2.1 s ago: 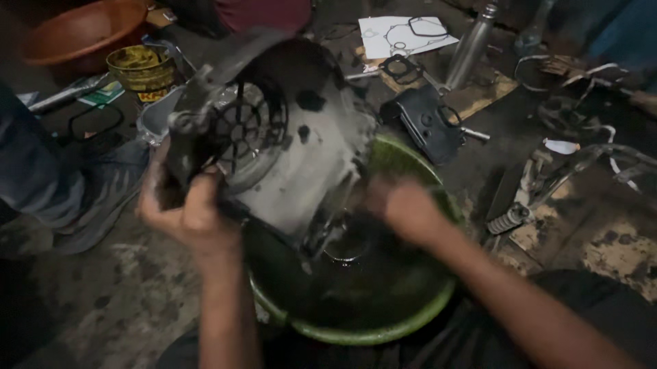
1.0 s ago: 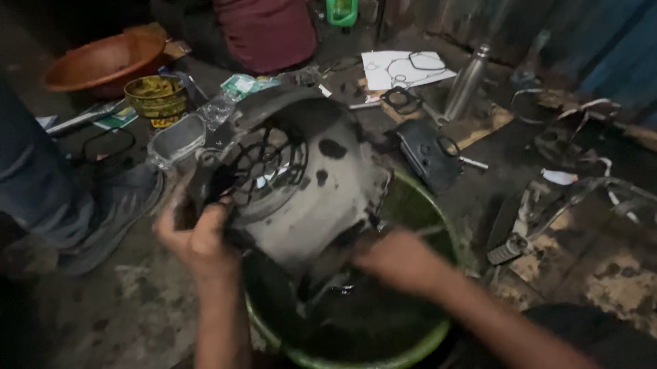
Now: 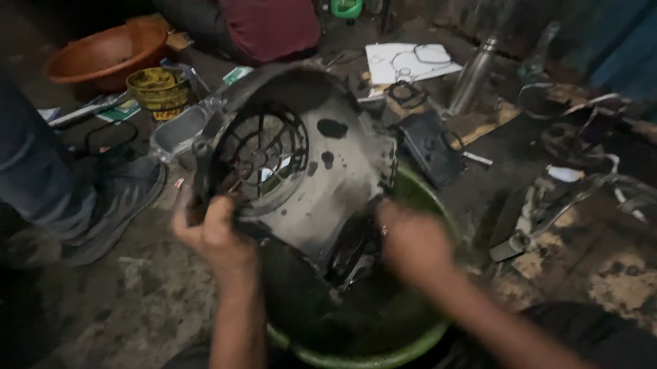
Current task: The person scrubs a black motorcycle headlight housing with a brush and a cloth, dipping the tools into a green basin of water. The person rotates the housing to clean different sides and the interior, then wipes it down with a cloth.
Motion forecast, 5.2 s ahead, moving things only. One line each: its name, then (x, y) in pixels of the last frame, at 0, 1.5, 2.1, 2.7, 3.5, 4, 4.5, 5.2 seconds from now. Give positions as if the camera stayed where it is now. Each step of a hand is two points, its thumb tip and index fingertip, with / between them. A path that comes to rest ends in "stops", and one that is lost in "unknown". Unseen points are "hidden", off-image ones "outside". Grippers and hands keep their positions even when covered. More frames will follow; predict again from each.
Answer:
black plastic housing with round grille: (298, 174) (293, 186) (332, 174) (339, 181) (342, 175) (338, 177) (314, 177) (300, 186)
flat cleaning brush: (384, 220) (352, 269) (395, 217) (347, 264) (398, 215) (350, 259) (360, 214) (348, 257)
left hand: (223, 202)/(208, 184) (217, 206)/(199, 184) (264, 210)/(242, 163) (271, 217)/(249, 167) (279, 223)/(255, 172) (276, 221)/(247, 172) (253, 214)/(231, 171) (246, 211)/(225, 175)
right hand: (383, 242)/(379, 232) (382, 268)/(370, 249) (397, 224)/(395, 210) (367, 252)/(364, 261) (387, 222)/(379, 232) (359, 247)/(357, 253) (383, 248)/(367, 226) (370, 254)/(361, 229)

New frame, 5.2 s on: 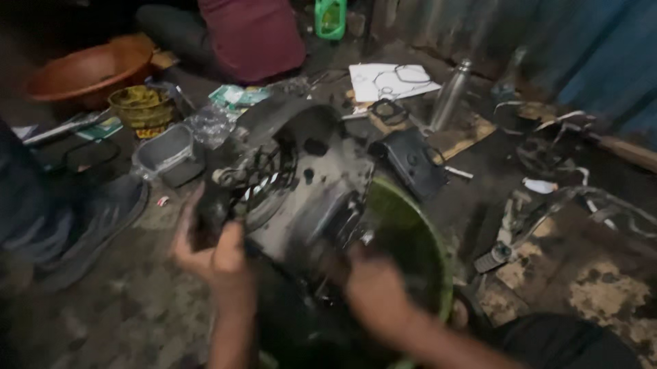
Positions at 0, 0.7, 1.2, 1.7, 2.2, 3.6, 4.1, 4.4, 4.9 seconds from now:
black plastic housing with round grille: (287, 193) (303, 190) (308, 189) (306, 186) (310, 185) (308, 207) (304, 188) (308, 197) (326, 198)
flat cleaning brush: (339, 262) (363, 234) (344, 263) (367, 211) (336, 279) (355, 238) (343, 249) (348, 236) (366, 232)
left hand: (233, 219)/(212, 184) (250, 221)/(229, 176) (255, 218)/(233, 173) (253, 217)/(233, 176) (258, 210)/(240, 169) (255, 229)/(215, 164) (248, 226)/(206, 169) (258, 220)/(214, 161) (269, 227)/(230, 163)
right hand: (361, 258)/(351, 234) (364, 252)/(367, 244) (362, 260)/(365, 258) (368, 244)/(364, 238) (359, 270)/(356, 264) (365, 258)/(352, 241) (357, 266)/(342, 254) (366, 260)/(354, 247) (369, 218)/(361, 229)

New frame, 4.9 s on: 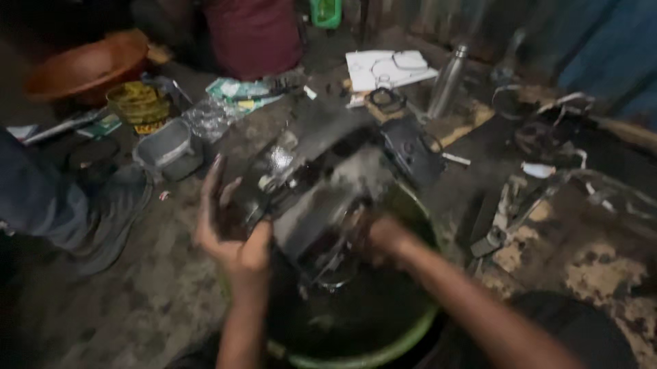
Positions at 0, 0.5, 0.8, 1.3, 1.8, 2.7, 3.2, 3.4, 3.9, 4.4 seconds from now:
black plastic housing with round grille: (316, 190) (267, 174) (241, 181) (216, 170) (192, 176) (205, 172) (185, 171) (185, 171) (195, 177) (210, 183)
flat cleaning brush: (361, 223) (383, 206) (421, 221) (378, 223) (370, 244) (371, 235) (360, 234) (375, 227) (400, 221) (417, 239)
left hand: (260, 219)/(220, 156) (202, 210)/(159, 167) (157, 223)/(157, 220) (131, 232)/(142, 216) (114, 233)/(111, 215) (131, 229)/(122, 205) (111, 244)/(110, 222) (115, 253)/(120, 223) (126, 228)/(69, 225) (133, 245)/(130, 214)
right hand: (364, 210)/(357, 221) (395, 201)/(395, 196) (421, 227)/(428, 222) (385, 242)/(389, 239) (375, 254)/(381, 252) (368, 234)/(377, 237) (363, 239)/(364, 236) (368, 231)/(368, 222) (365, 243)/(360, 223) (369, 251)/(374, 248)

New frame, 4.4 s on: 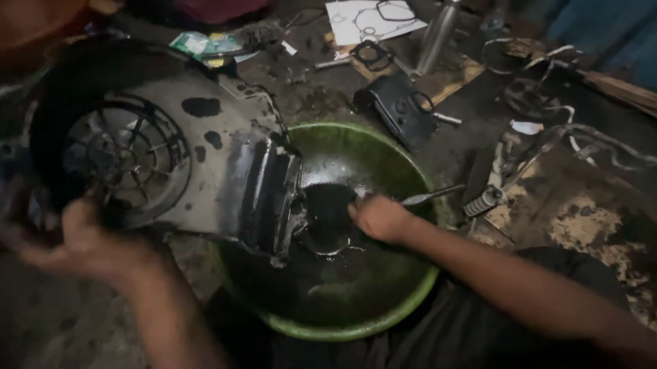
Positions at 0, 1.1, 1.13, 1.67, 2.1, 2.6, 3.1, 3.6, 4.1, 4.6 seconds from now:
black plastic housing with round grille: (172, 152) (164, 149) (166, 146) (172, 153) (173, 158) (253, 157) (264, 151) (265, 142) (270, 143) (274, 146)
flat cleaning brush: (404, 202) (399, 186) (402, 186) (398, 193) (398, 189) (320, 184) (317, 210) (345, 145) (331, 202) (343, 137)
left hand: (84, 227)/(79, 192) (78, 209)/(2, 190) (77, 209)/(4, 185) (99, 201)/(16, 169) (99, 206)/(20, 176) (166, 182)/(133, 154) (184, 183)/(136, 139) (193, 184)/(137, 141) (206, 172)/(137, 133) (218, 180)/(156, 137)
right hand: (356, 217)/(360, 214) (360, 207)/(348, 192) (360, 206)/(349, 192) (394, 204)/(364, 175) (413, 184)/(416, 184) (353, 218)/(330, 168) (342, 216)/(324, 203) (349, 185)/(335, 168) (332, 195)/(328, 187) (342, 182)/(329, 162)

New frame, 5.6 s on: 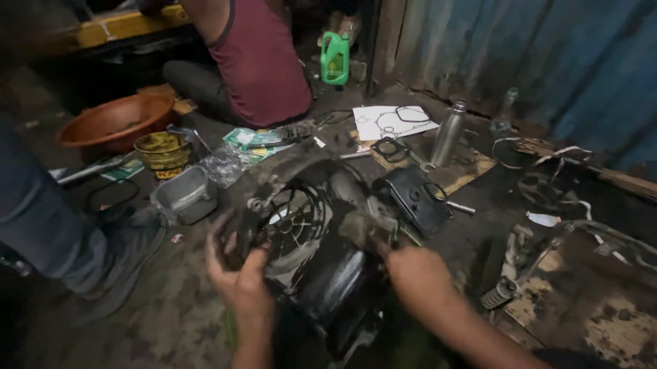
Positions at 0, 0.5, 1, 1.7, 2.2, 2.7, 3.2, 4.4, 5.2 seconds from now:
black plastic housing with round grille: (320, 246) (316, 303) outside outside (258, 333) (271, 305) (281, 289) (251, 260) (280, 255)
flat cleaning brush: (375, 240) (370, 266) (391, 287) outside (393, 330) (388, 306) (379, 307) outside (386, 311)
left hand: (264, 252)/(234, 215) (270, 243)/(237, 223) (331, 253)/(271, 232) (293, 355)/(218, 278) (155, 339)/(110, 284) (198, 320)/(156, 281) (208, 339)/(121, 284) (184, 323)/(122, 286) (228, 322)/(132, 306)
right hand: (397, 257)/(375, 235) (390, 283)/(367, 263) (427, 315)/(385, 285) outside outside/(396, 322) (424, 344)/(389, 292) (419, 359)/(381, 313) (409, 368)/(384, 319) (408, 362)/(389, 333)

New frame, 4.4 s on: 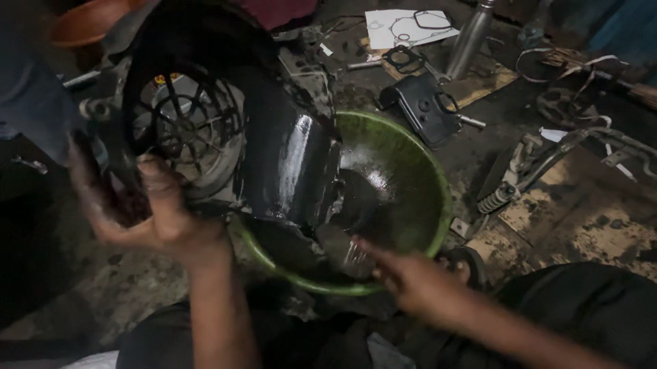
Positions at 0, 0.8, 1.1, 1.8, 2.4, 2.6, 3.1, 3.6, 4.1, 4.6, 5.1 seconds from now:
black plastic housing with round grille: (221, 118) (250, 112) (243, 105) (251, 120) (244, 120) (259, 124) (321, 142) (332, 162) (330, 158) (338, 151) (338, 167)
flat cleaning brush: (357, 253) (377, 204) (383, 194) (444, 150) (354, 227) (344, 235) (372, 248) (340, 197) (344, 222) (416, 144) (373, 184)
left hand: (147, 163)/(84, 132) (196, 171)/(95, 149) (192, 167)/(94, 149) (140, 164)/(92, 139) (160, 194)/(120, 163) (191, 189)/(145, 171) (203, 178)/(189, 155) (229, 163)/(202, 122) (227, 154)/(204, 112) (246, 158)/(215, 117) (254, 151)/(226, 121)
right hand: (392, 249)/(372, 209) (393, 247)/(378, 224) (394, 229)/(377, 195) (448, 177)/(450, 129) (408, 266)/(367, 230) (364, 259)/(337, 222) (397, 268)/(369, 228) (397, 254)/(354, 214) (370, 242)/(349, 208) (412, 169)/(420, 126) (403, 209)/(373, 168)

